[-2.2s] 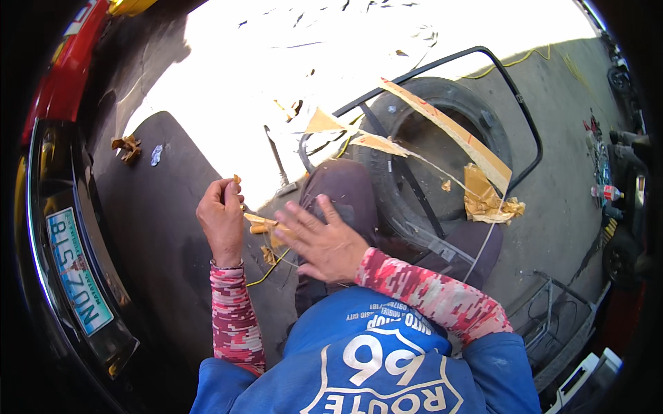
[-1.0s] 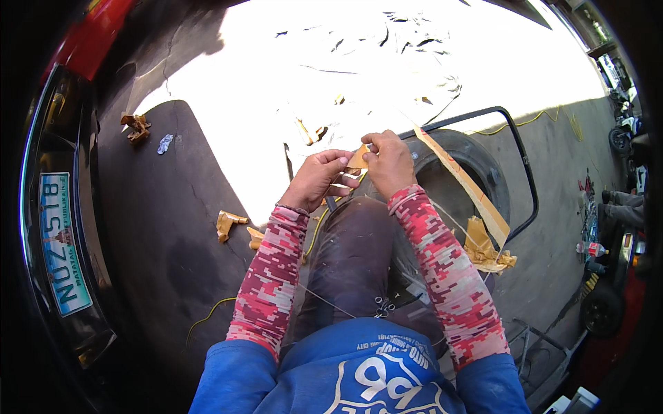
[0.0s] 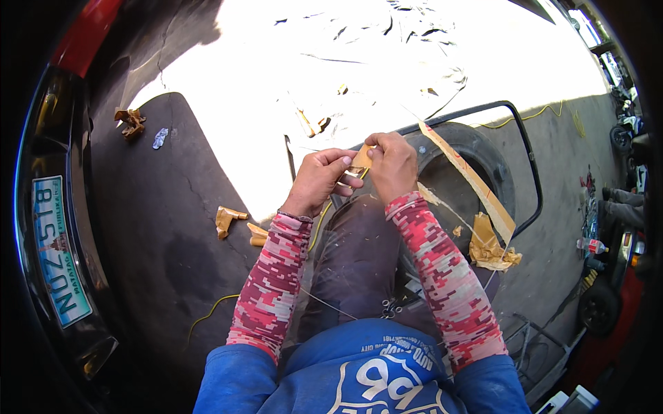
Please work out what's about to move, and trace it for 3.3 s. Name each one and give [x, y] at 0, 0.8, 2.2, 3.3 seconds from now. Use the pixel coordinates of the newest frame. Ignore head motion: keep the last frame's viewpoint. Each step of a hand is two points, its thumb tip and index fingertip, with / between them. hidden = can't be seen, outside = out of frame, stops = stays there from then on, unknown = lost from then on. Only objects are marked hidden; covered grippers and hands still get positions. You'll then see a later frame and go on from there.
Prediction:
clear acrylic sheet with torn brown backing paper: [402, 226] [401, 226] [432, 229] [432, 229]

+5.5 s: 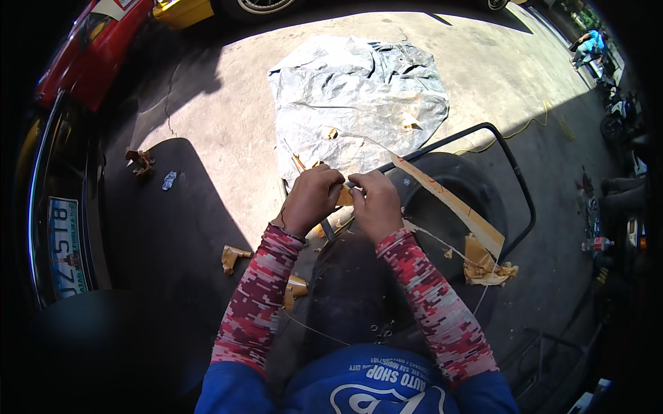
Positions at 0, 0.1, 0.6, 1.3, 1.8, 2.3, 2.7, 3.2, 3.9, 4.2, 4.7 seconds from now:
left hand: [339, 185]/[340, 182] [337, 184]/[337, 182] [338, 182]/[336, 183] [332, 183]/[328, 180] [333, 183]/[326, 181] [335, 186]/[323, 193] [330, 172]/[327, 177] [327, 186]/[330, 188] [332, 190]/[322, 193] [334, 191]/[322, 196] [319, 200]/[321, 196]

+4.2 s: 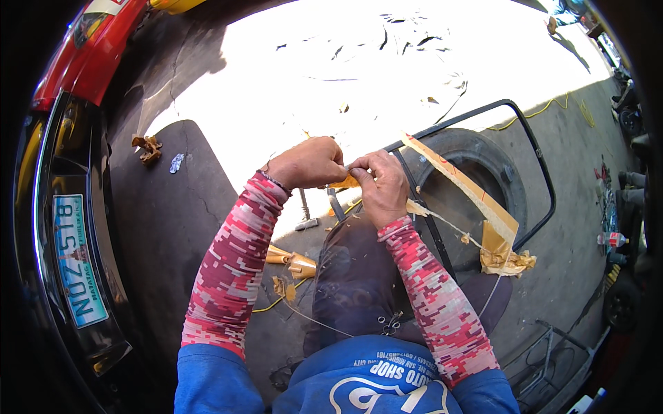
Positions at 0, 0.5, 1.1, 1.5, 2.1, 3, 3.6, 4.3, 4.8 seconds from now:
clear acrylic sheet with torn brown backing paper: [396, 240] [397, 239] [416, 248] [419, 246] [421, 244] [418, 242] [414, 245] [414, 238] [409, 243]
left hand: [341, 174]/[329, 179] [325, 184]/[327, 179] [320, 190]/[324, 186] [320, 189]/[320, 187] [322, 191]/[321, 187] [320, 188]/[317, 189] [313, 184]/[312, 186] [318, 182]/[309, 181] [315, 176]/[307, 180]
right hand: [354, 172]/[355, 170] [355, 171]/[356, 170] [345, 171]/[349, 170] [344, 171]/[347, 170] stops

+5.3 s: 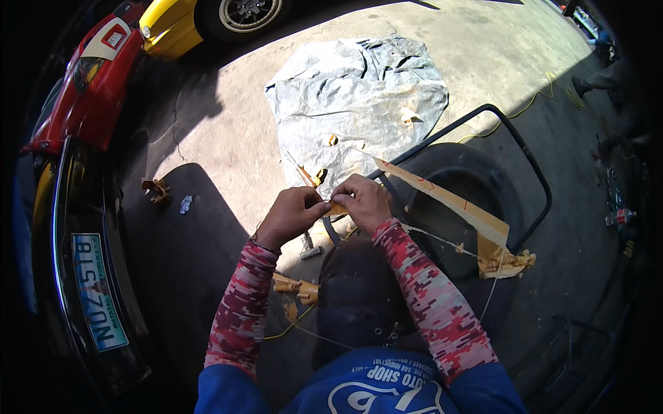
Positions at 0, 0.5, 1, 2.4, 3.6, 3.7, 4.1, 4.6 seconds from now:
clear acrylic sheet with torn brown backing paper: [385, 254] [387, 254] [388, 255] [388, 252] [405, 257] [404, 256] [406, 257] [410, 258]
left hand: [326, 206]/[319, 207] [328, 205]/[322, 211] [329, 203]/[328, 206] [311, 187]/[306, 197] [319, 198]/[326, 210] [319, 197]/[326, 210] [317, 198]/[325, 211] [325, 208]/[322, 202]
right hand: [335, 197]/[335, 195] [333, 197]/[334, 194] [334, 196]/[335, 191] [354, 195]/[351, 193] [332, 194]/[335, 183] [332, 194]/[334, 184] [328, 199]/[333, 187] [337, 210]/[340, 200]

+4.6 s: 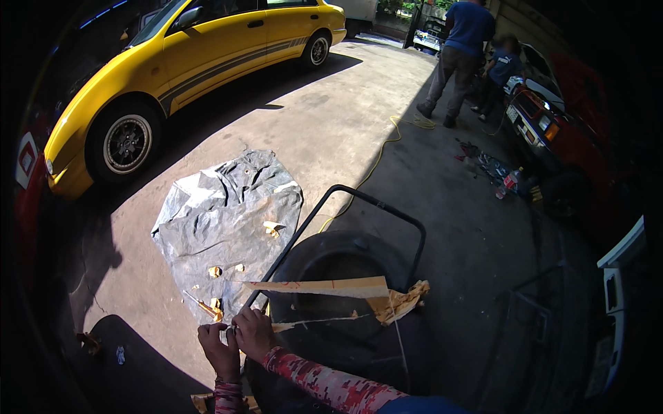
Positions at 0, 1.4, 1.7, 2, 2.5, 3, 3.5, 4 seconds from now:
clear acrylic sheet with torn brown backing paper: [313, 344] [313, 344] [295, 350] [295, 349] [297, 347] [295, 347] [293, 347] [286, 349]
left hand: [227, 331]/[223, 328] [230, 332]/[230, 333] [219, 332]/[220, 331] [226, 330]/[226, 326] [230, 329]/[231, 325] [226, 327]/[227, 326] [216, 326]/[219, 323] [207, 327]/[209, 323]
right hand: [237, 330]/[234, 321] [250, 359]/[244, 337] [256, 378]/[242, 355] [253, 378]/[241, 355] [251, 375]/[244, 355] [250, 375]/[241, 354] [252, 369]/[241, 351] [240, 324]/[238, 321]

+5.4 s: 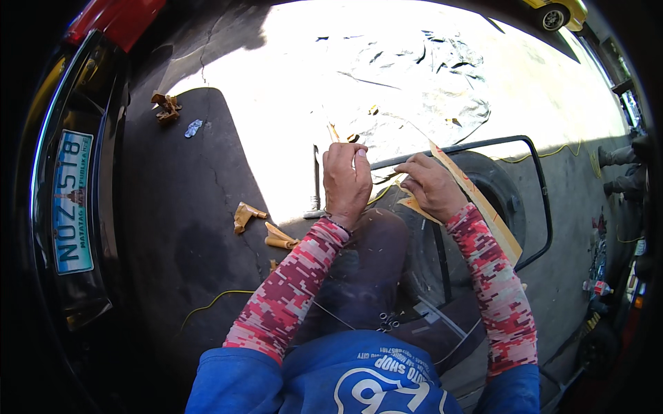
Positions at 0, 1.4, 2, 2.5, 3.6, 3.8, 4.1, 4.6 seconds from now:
clear acrylic sheet with torn brown backing paper: [409, 236] [411, 238] [412, 236] [414, 235] [424, 244] stops
left hand: [360, 151]/[362, 151] [373, 167]/[373, 160] [397, 192]/[401, 190] [398, 196]/[404, 195] [385, 201]/[384, 200] [388, 200]/[386, 199] stops
right hand: [404, 181]/[402, 173] [426, 201]/[426, 200] [429, 217]/[429, 213] [423, 218]/[424, 216] [424, 216]/[426, 215] stops

